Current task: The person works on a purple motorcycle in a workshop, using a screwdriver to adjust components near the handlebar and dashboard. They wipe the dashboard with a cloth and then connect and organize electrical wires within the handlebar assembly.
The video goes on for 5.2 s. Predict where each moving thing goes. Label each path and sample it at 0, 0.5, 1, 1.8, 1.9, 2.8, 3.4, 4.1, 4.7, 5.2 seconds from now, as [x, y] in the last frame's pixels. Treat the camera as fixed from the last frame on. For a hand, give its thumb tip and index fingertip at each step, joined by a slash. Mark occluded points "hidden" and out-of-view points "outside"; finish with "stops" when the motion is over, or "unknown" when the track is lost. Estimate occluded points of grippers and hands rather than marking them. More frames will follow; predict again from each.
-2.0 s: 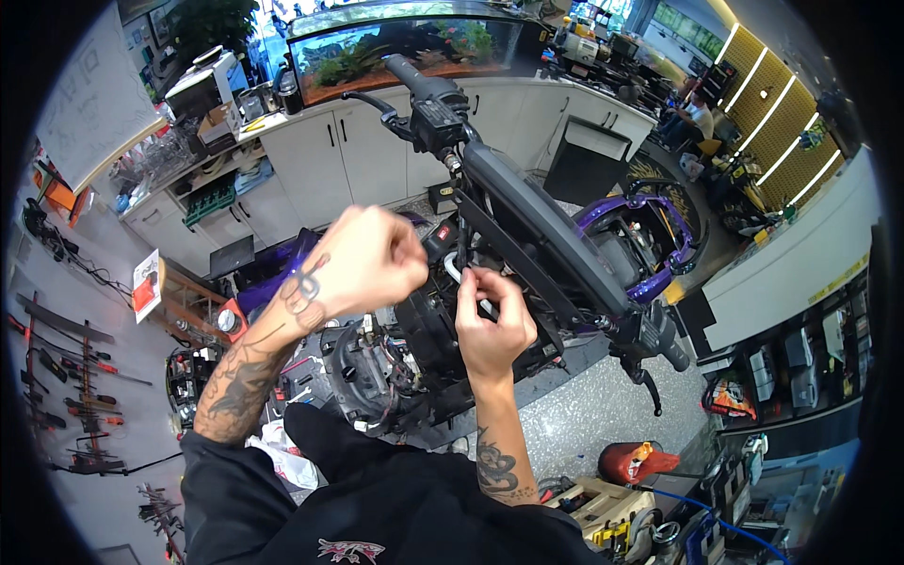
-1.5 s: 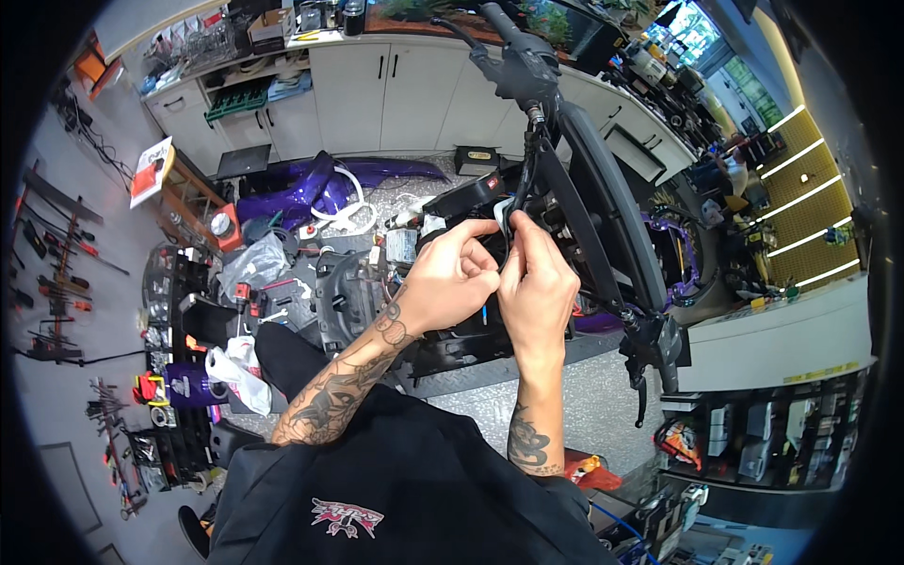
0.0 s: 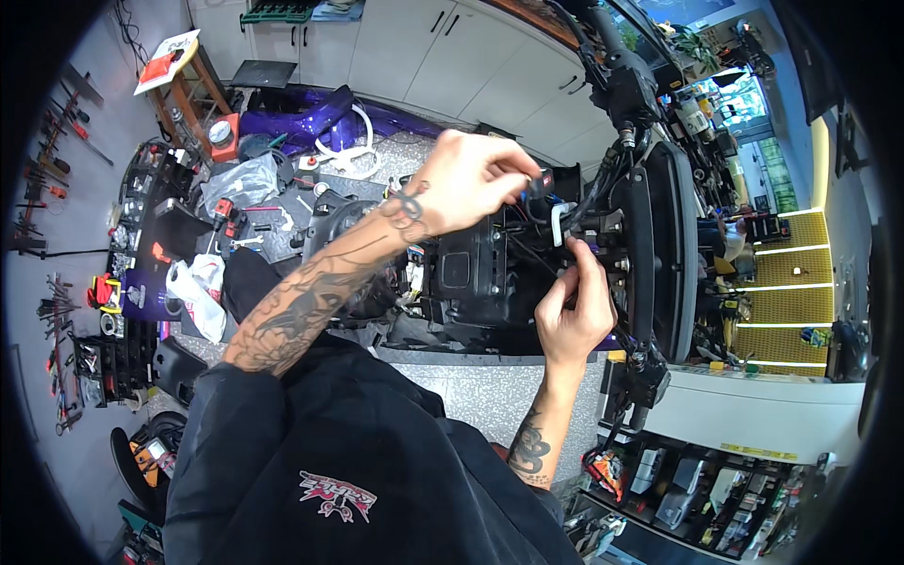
black cable with blue and yellow wire ends: [534, 215] [535, 230] [535, 220] [532, 220] [533, 220] [544, 224] [558, 221] [544, 219] [540, 223] [551, 217]
left hand: [519, 179]/[530, 171] [533, 202]/[538, 199] [545, 205]/[539, 194] [532, 201]/[532, 192] [530, 197]/[531, 190] [528, 235]/[530, 216] [539, 224]/[532, 223] [513, 219]/[506, 212] [513, 234]/[519, 221] [525, 229]/[524, 227]
right hand: [578, 267]/[579, 237] [574, 270]/[577, 240] [563, 269]/[571, 238] [561, 266]/[563, 239] [564, 257]/[567, 236] [552, 249]/[551, 237] [565, 251]/[557, 232] [562, 244]/[571, 244] [556, 261]/[585, 236] [576, 241]/[607, 221]

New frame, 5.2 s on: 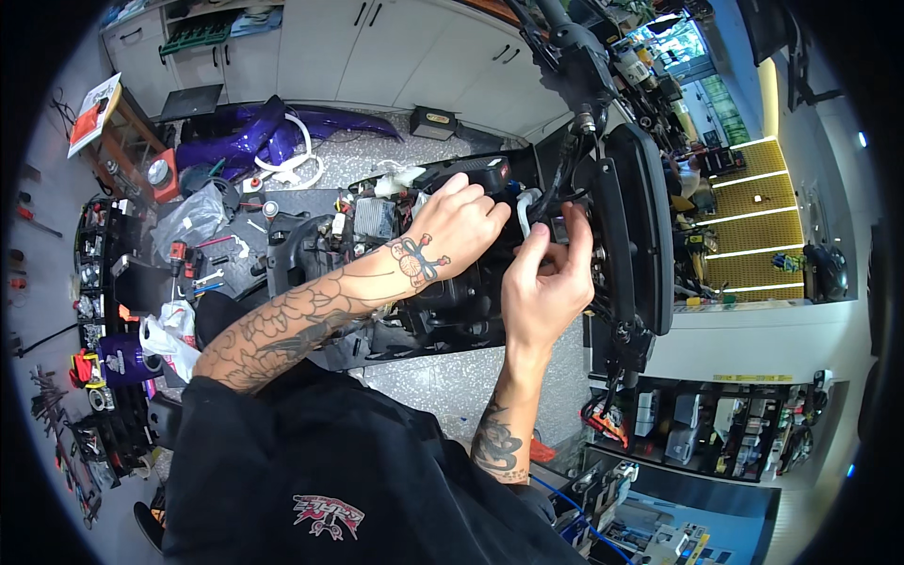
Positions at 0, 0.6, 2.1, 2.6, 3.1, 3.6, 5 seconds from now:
black cable with blue and yellow wire ends: [514, 208] [528, 215] [502, 200] hidden hidden hidden [451, 212]
left hand: [488, 223]/[487, 221] [491, 228]/[483, 224] [467, 231]/[465, 220] [507, 269]/[510, 250] [497, 252]/[488, 244] [492, 240]/[494, 232] [504, 292]/[497, 255]
right hand: [545, 230]/[572, 205] [559, 217]/[575, 197] [528, 225]/[551, 196] [554, 312]/[550, 300] [554, 296]/[540, 287] [552, 303]/[544, 290] [566, 304]/[573, 296]

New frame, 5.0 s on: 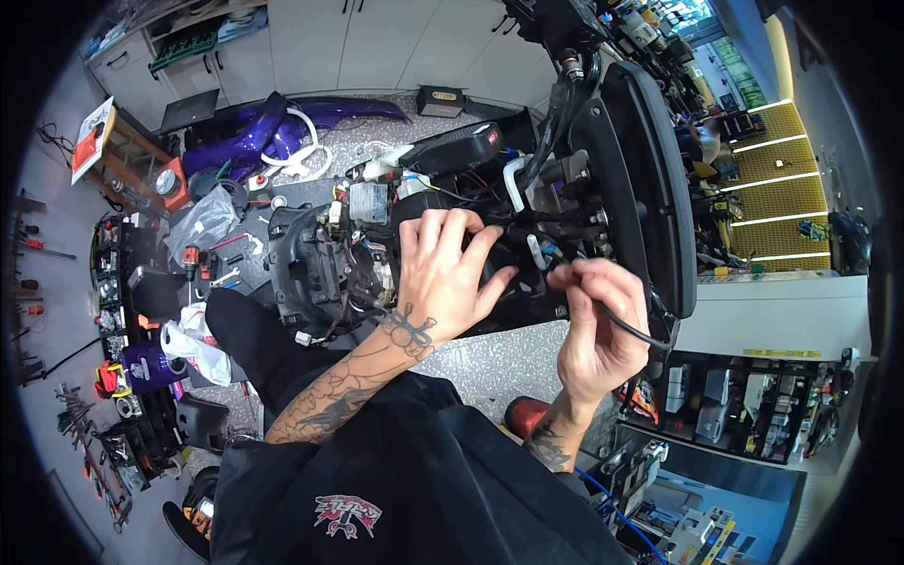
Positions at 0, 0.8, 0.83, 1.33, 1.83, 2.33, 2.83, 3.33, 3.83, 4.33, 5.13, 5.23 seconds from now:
black cable with blue connector tip: [579, 282] [559, 234] [559, 234] [561, 222] [559, 224] [558, 223] [555, 227] [559, 241] [550, 241] [554, 232] stops
left hand: [506, 271]/[494, 231] [497, 239]/[500, 222] [497, 239]/[501, 221] [496, 239]/[500, 220] [514, 244]/[499, 228] [510, 238]/[500, 225] [500, 239]/[501, 225] [500, 256]/[502, 224] [489, 249]/[497, 224] [492, 254]/[495, 225] [501, 237]/[499, 223] [498, 239]/[502, 222]
right hand: [569, 283]/[576, 274] [554, 238]/[561, 227] [553, 237]/[561, 226] [554, 222]/[563, 212] [553, 223]/[561, 212] [553, 224]/[562, 212] [547, 225]/[556, 218] [557, 244]/[562, 233] [552, 245]/[555, 232] [557, 246]/[567, 229] [581, 239]/[570, 237] [577, 241]/[567, 239]

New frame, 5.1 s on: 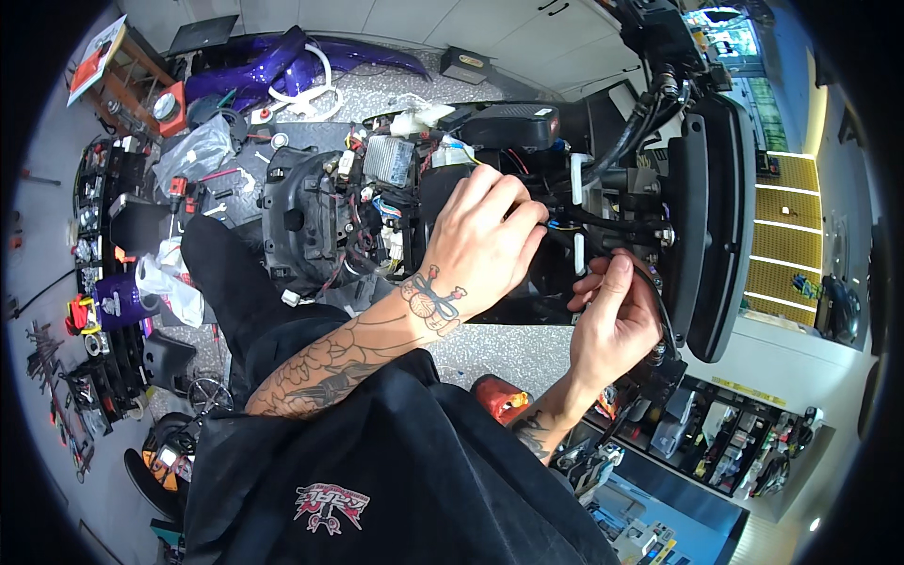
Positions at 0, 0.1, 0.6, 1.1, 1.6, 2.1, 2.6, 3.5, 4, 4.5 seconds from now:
black cable with blue connector tip: [595, 240] [594, 242] [588, 246] [585, 247] [586, 245] [587, 242] [584, 247] [547, 233] [540, 237] [533, 233]
left hand: [535, 230]/[537, 216] [531, 231]/[541, 215] [528, 230]/[535, 212] [525, 229]/[532, 212] [524, 237]/[536, 215] [531, 222]/[523, 213] [529, 235]/[535, 216] [516, 253]/[530, 220] [497, 281]/[525, 232] [509, 218]/[515, 211]
right hand: [622, 255]/[607, 248] [617, 256]/[604, 249] [608, 255]/[597, 249] [602, 261]/[598, 251] [602, 261]/[598, 251] [600, 259]/[599, 252] [588, 252]/[591, 251] [541, 241]/[542, 239] [527, 246]/[524, 253] [511, 229]/[517, 250]

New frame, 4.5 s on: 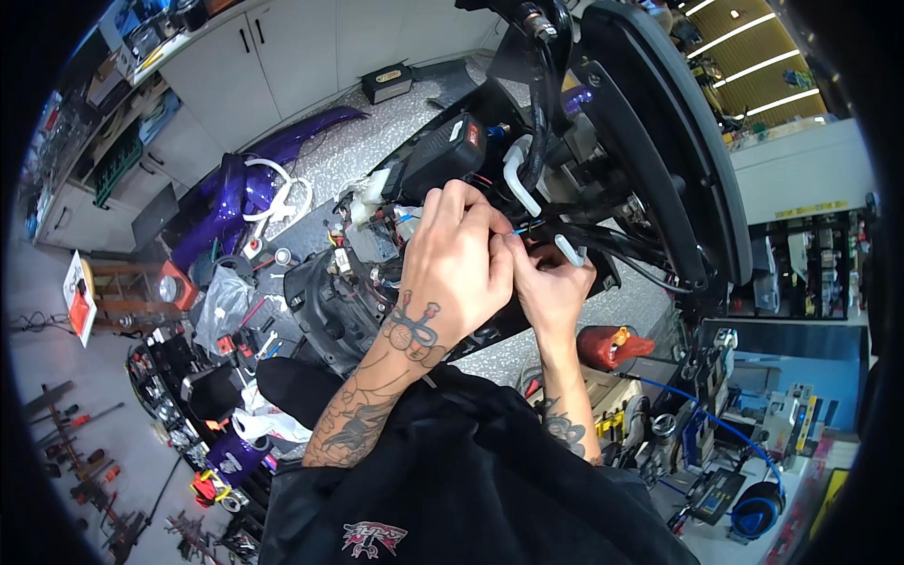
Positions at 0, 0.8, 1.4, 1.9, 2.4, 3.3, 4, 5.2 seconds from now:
black cable with blue connector tip: [524, 232] [534, 224] [515, 230] [523, 225] [521, 231] [481, 221] [452, 213] [490, 217]
left hand: [493, 240]/[495, 230] [522, 251]/[513, 220] [509, 241]/[498, 224] [500, 236]/[490, 219] [475, 258]/[489, 233] [422, 263]/[442, 231] [350, 249]/[383, 196] [486, 237]/[483, 222]
right hand: [506, 235]/[523, 249] [512, 241]/[523, 258] [506, 236]/[514, 246] [509, 235]/[519, 244] [503, 231]/[520, 256] [490, 224]/[511, 242] [477, 225]/[491, 217] [488, 221]/[496, 219]

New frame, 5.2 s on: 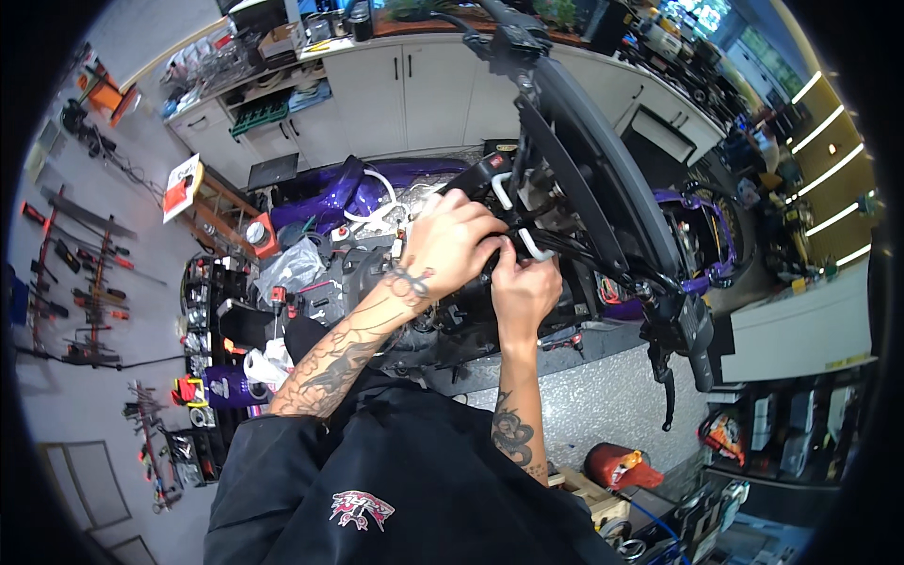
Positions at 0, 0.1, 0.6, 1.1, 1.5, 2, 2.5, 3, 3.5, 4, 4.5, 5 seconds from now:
black cable with blue connector tip: [506, 234] [509, 231] [487, 219] [455, 213] [495, 198] [488, 199] [495, 197] [502, 197] [504, 191] [484, 191] [483, 201] [503, 199]
wire with translucent connector sleeve: hidden hidden hidden hidden hidden [402, 271] [458, 248] [457, 234] [455, 242] [436, 230] [453, 244] [401, 235]
left hand: [493, 242]/[495, 230] [499, 238]/[500, 229] [463, 220]/[464, 210] [424, 292]/[423, 282] [392, 309]/[398, 306] [401, 286]/[399, 283] [445, 251]/[460, 240] [440, 236]/[449, 236] [439, 242]/[447, 241] [436, 245]/[436, 232] [450, 256]/[447, 245] [424, 251]/[420, 244]
right hand: [505, 241]/[515, 245] [506, 242]/[517, 243] [510, 275]/[538, 252] [463, 239]/[461, 217] [496, 211]/[497, 204] [489, 208]/[490, 202] [495, 207]/[499, 203] [497, 205]/[507, 201] [508, 201]/[508, 197] [491, 203]/[492, 197] [482, 209]/[486, 191] [504, 207]/[505, 185]

